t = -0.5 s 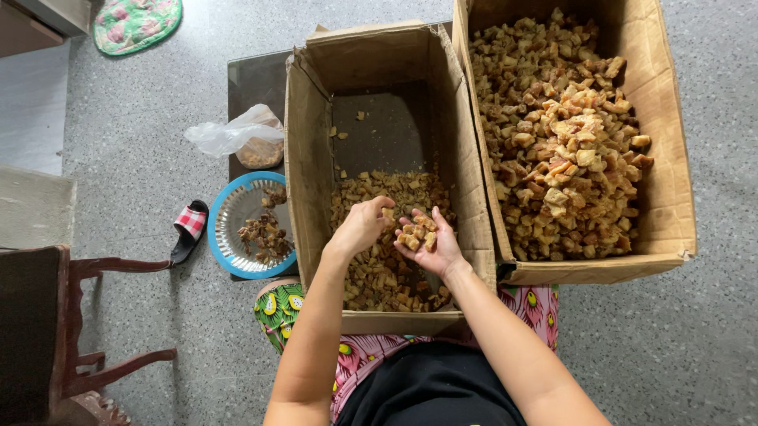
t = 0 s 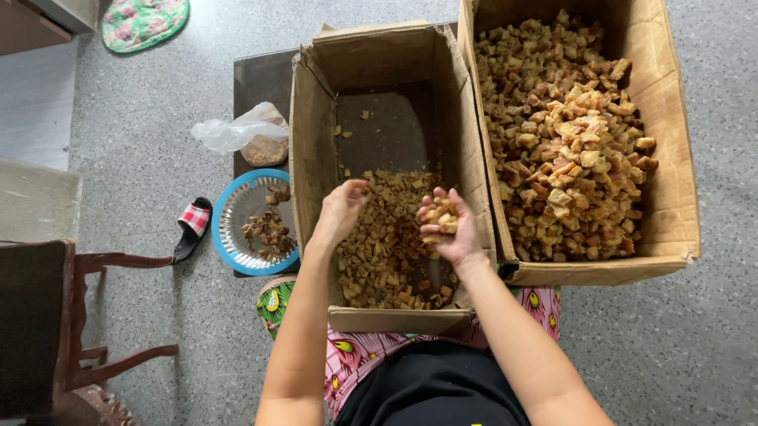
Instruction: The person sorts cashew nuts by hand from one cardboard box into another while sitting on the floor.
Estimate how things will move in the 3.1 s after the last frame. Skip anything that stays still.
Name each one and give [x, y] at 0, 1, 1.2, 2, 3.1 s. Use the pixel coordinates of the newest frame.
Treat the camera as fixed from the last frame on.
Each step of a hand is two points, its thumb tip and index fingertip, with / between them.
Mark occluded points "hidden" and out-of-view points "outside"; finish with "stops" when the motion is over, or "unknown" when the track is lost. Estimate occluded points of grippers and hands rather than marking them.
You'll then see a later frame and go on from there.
scoop of small brown nut pieces: hidden [406, 291] [398, 295] [401, 251] [405, 287]
left hand: [362, 202]/[367, 190] [383, 264]/[391, 255] [359, 310]/[362, 304] [398, 250]/[400, 238] [411, 295]/[415, 294]
right hand: [453, 188]/[438, 193] [430, 259]/[442, 259] [433, 296]/[439, 281] [402, 245]/[394, 238] [405, 293]/[400, 291]

